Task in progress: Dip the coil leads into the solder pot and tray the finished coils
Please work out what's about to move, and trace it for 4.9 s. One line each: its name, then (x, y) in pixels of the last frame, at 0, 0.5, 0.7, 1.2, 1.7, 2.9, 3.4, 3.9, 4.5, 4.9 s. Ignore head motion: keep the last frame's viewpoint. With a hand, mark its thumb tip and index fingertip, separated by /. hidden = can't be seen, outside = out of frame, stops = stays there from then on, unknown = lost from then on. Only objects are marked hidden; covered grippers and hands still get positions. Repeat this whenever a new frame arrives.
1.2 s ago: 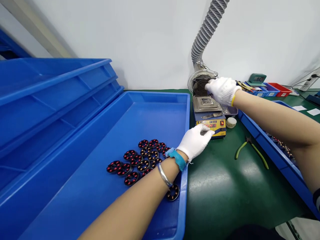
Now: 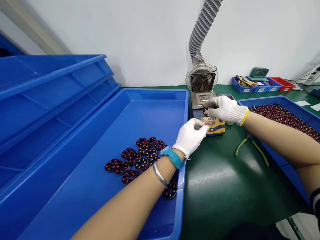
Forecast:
round black coil with red windings: (206, 111) (210, 90) (209, 91) (210, 88) (254, 95) hidden hidden hidden hidden hidden
left hand: (209, 126)/(205, 127) (212, 129)/(208, 126) (212, 128)/(208, 126) (212, 130)/(208, 126) (213, 130)/(207, 126) (211, 126)/(202, 125) (190, 116)/(182, 113) (154, 133)/(150, 133) (158, 132)/(155, 130) (174, 118)/(174, 124)
right hand: (207, 112)/(204, 106) (209, 94)/(208, 91) (208, 95)/(208, 93) (209, 92)/(209, 90) (253, 95)/(252, 94) (242, 115)/(241, 110) (242, 114)/(240, 106) (225, 156)/(216, 150) (222, 155)/(214, 149) (225, 147)/(217, 135)

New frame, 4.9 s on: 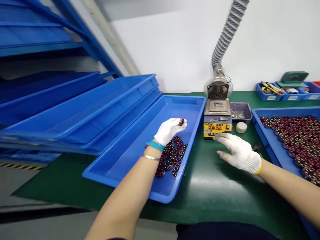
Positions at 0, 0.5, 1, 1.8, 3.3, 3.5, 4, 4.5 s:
round black coil with red windings: (182, 122) (214, 144) (216, 146) (224, 142) (221, 138) (223, 137) (224, 130) (221, 96)
left hand: (185, 121)/(186, 125) (216, 138)/(216, 141) (219, 140)/(219, 144) (221, 153)/(219, 159) (220, 142)/(217, 149) (206, 131)/(206, 139) (219, 144)/(214, 152) (222, 158)/(216, 160)
right hand: (220, 151)/(215, 139) (226, 146)/(225, 145) (227, 147)/(227, 144) (228, 147)/(225, 139) (222, 142)/(222, 136) (224, 140)/(224, 134) (226, 132)/(225, 127) (220, 99)/(222, 95)

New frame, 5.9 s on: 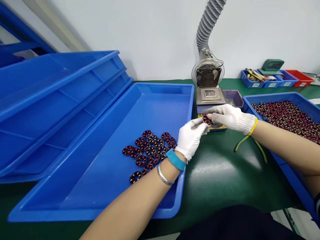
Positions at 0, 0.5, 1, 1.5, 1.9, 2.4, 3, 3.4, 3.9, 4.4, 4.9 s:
round black coil with red windings: (207, 119) (211, 84) (212, 83) (212, 87) (211, 91) (216, 84) (263, 116) hidden hidden hidden hidden
round black coil with red windings: hidden hidden hidden hidden hidden hidden hidden hidden (193, 126) (215, 133) (212, 136)
left hand: (209, 123)/(207, 119) (212, 125)/(211, 123) (213, 126)/(213, 126) (214, 127)/(214, 127) (215, 129)/(215, 129) (210, 125)/(208, 123) unknown
right hand: (207, 118)/(202, 116) (217, 91)/(212, 86) (216, 90)/(214, 85) unknown

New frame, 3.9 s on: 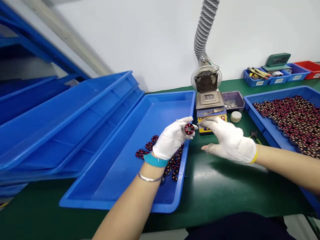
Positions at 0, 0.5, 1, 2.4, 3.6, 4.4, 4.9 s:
round black coil with red windings: (189, 129) (211, 135) (210, 138) (214, 130) (211, 130) (221, 101) (212, 89)
left hand: (187, 123)/(193, 120) (214, 138)/(209, 129) (213, 141)/(208, 132) (224, 146)/(210, 139) (217, 139)/(214, 141) (215, 138)/(213, 146) (220, 147)/(215, 153)
right hand: (206, 146)/(201, 125) (213, 140)/(209, 129) (219, 137)/(218, 135) (216, 132)/(215, 128) (212, 132)/(211, 126) (222, 104)/(221, 99) (212, 92)/(213, 88)

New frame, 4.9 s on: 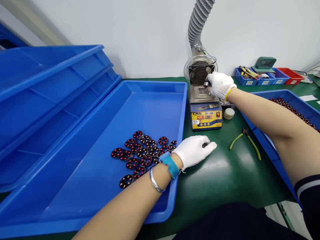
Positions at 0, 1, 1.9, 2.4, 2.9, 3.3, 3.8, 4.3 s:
round black coil with red windings: (207, 84) (207, 82) (197, 106) (201, 120) (212, 82) (205, 95) (207, 129) (199, 127)
left hand: (217, 145)/(210, 150) (217, 141)/(214, 141) (203, 124)/(195, 115) (202, 125)/(200, 119) (207, 126)/(205, 124) (201, 125)/(192, 111) (213, 137)/(209, 122) (203, 132)/(196, 123)
right hand: (208, 87)/(208, 83) (209, 87)/(208, 81) (197, 105)/(197, 101) (200, 119)/(200, 118) (211, 83)/(213, 83) (206, 95)/(201, 91) (207, 130)/(200, 116) (205, 137)/(205, 133)

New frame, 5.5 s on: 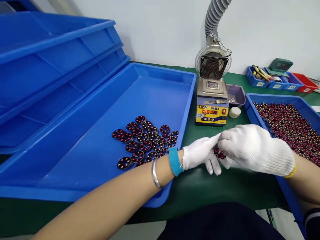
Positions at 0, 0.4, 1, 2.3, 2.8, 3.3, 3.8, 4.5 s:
round black coil with red windings: (220, 153) (219, 144) (219, 143) (205, 124) (214, 144) (215, 147) (218, 140) (213, 142)
left hand: (228, 133)/(226, 148) (221, 127)/(225, 139) (226, 139)/(226, 141) (211, 129)/(208, 111) unknown
right hand: (224, 154)/(229, 151) (229, 141)/(230, 142) (230, 140)/(227, 139) (216, 127)/(211, 118) (220, 140)/(216, 138) (220, 146)/(219, 143) (221, 139)/(219, 137) (221, 134)/(207, 126)

